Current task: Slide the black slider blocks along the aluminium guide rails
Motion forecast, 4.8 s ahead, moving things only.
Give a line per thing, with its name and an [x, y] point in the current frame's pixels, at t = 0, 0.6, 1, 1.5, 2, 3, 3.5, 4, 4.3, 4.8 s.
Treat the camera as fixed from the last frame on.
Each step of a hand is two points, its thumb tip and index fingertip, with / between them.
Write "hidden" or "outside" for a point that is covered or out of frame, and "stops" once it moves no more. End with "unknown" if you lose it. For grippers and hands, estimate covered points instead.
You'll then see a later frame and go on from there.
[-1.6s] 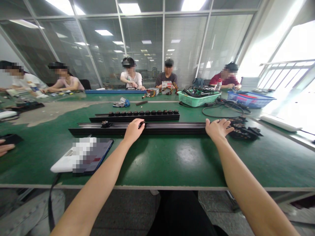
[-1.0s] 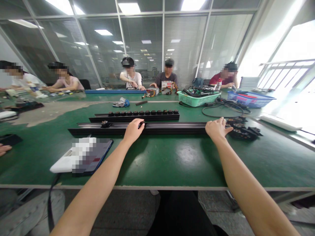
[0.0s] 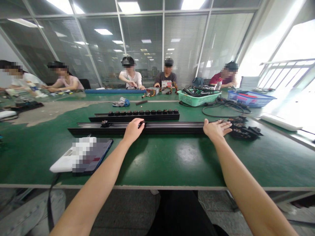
right hand: [207, 120]/[223, 122] [214, 123]/[227, 122] [223, 124]/[224, 122] [224, 122]/[224, 124] [224, 122]/[224, 122] [231, 123]/[230, 120] [235, 125]/[238, 124] [230, 118]/[231, 114] [201, 124]/[197, 118] [151, 127]/[147, 119]

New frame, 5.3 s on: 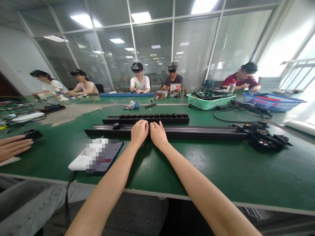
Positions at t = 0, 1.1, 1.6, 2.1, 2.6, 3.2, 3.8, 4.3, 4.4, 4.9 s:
black slider block: [117, 126] [119, 127] [122, 128] [123, 128] [125, 128] [126, 127] [131, 126] [139, 127] [142, 127] [149, 127]
black slider block: [149, 126] [151, 128] [152, 128] [154, 127] stops
left hand: [147, 125]/[148, 124] [127, 128]/[126, 125] [130, 124]/[126, 126] [129, 125]/[126, 125] [130, 125]/[127, 126] [130, 126]/[131, 122] [131, 125]/[133, 124] [142, 126]/[141, 124] [145, 126]/[144, 124] [148, 125]/[151, 123]
right hand: [153, 129]/[149, 125] [156, 130]/[149, 125] stops

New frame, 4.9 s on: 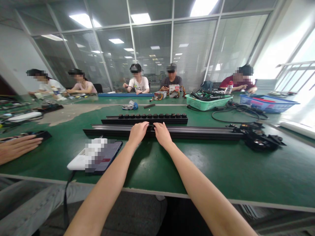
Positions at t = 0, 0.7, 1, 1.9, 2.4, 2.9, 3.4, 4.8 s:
black slider block: [154, 127] [159, 127] [160, 126] [162, 127] [166, 127] [168, 127] [169, 126] [172, 126]
left hand: [147, 125]/[150, 124] [153, 128]/[155, 124] stops
right hand: [156, 128]/[152, 124] [159, 128]/[157, 125] [159, 128]/[158, 125] [162, 128]/[162, 124] [166, 127]/[166, 126] [167, 126]/[166, 127] [168, 126]/[167, 126] [172, 128]/[169, 126]

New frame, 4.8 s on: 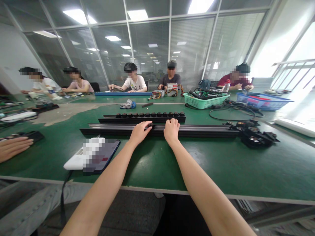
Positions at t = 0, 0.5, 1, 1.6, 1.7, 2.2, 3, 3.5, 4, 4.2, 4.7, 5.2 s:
black slider block: [169, 125] [170, 125] [172, 125] [174, 125] [176, 125] [176, 125] [177, 125] [178, 125] [179, 125] stops
right hand: [169, 126]/[167, 125] [171, 126]/[169, 124] [172, 126]/[171, 124] [173, 127]/[172, 124] [174, 126]/[172, 125] [173, 126]/[171, 124] [175, 125]/[172, 126] [176, 125]/[174, 125] [178, 125]/[175, 126] [179, 125]/[176, 125] [180, 125]/[177, 125] [181, 127]/[178, 125]

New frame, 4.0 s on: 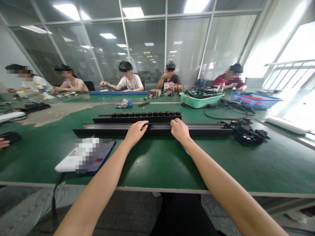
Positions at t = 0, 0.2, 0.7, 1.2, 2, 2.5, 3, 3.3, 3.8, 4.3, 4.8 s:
black slider block: [175, 125] [175, 124] [176, 125] [176, 125] [177, 125] [178, 125] [179, 125] [180, 125] [182, 125] stops
right hand: [173, 124]/[171, 125] [175, 124]/[172, 125] [176, 125]/[173, 124] [177, 126]/[173, 125] [177, 127]/[175, 124] [177, 128]/[177, 121] [178, 127]/[179, 119] [179, 126]/[180, 120] [181, 126]/[180, 124] stops

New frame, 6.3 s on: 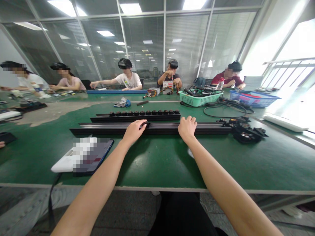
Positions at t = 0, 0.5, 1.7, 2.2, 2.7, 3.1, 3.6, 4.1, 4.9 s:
black slider block: [187, 123] [187, 123] [190, 123] [190, 123] [191, 123] [192, 123] stops
right hand: [184, 123]/[183, 122] [185, 123]/[184, 120] [189, 123]/[191, 121] [191, 122]/[193, 120] [190, 123]/[193, 120] [192, 123]/[193, 121] [192, 123]/[194, 121] [191, 124]/[191, 123] [194, 123]/[191, 122]

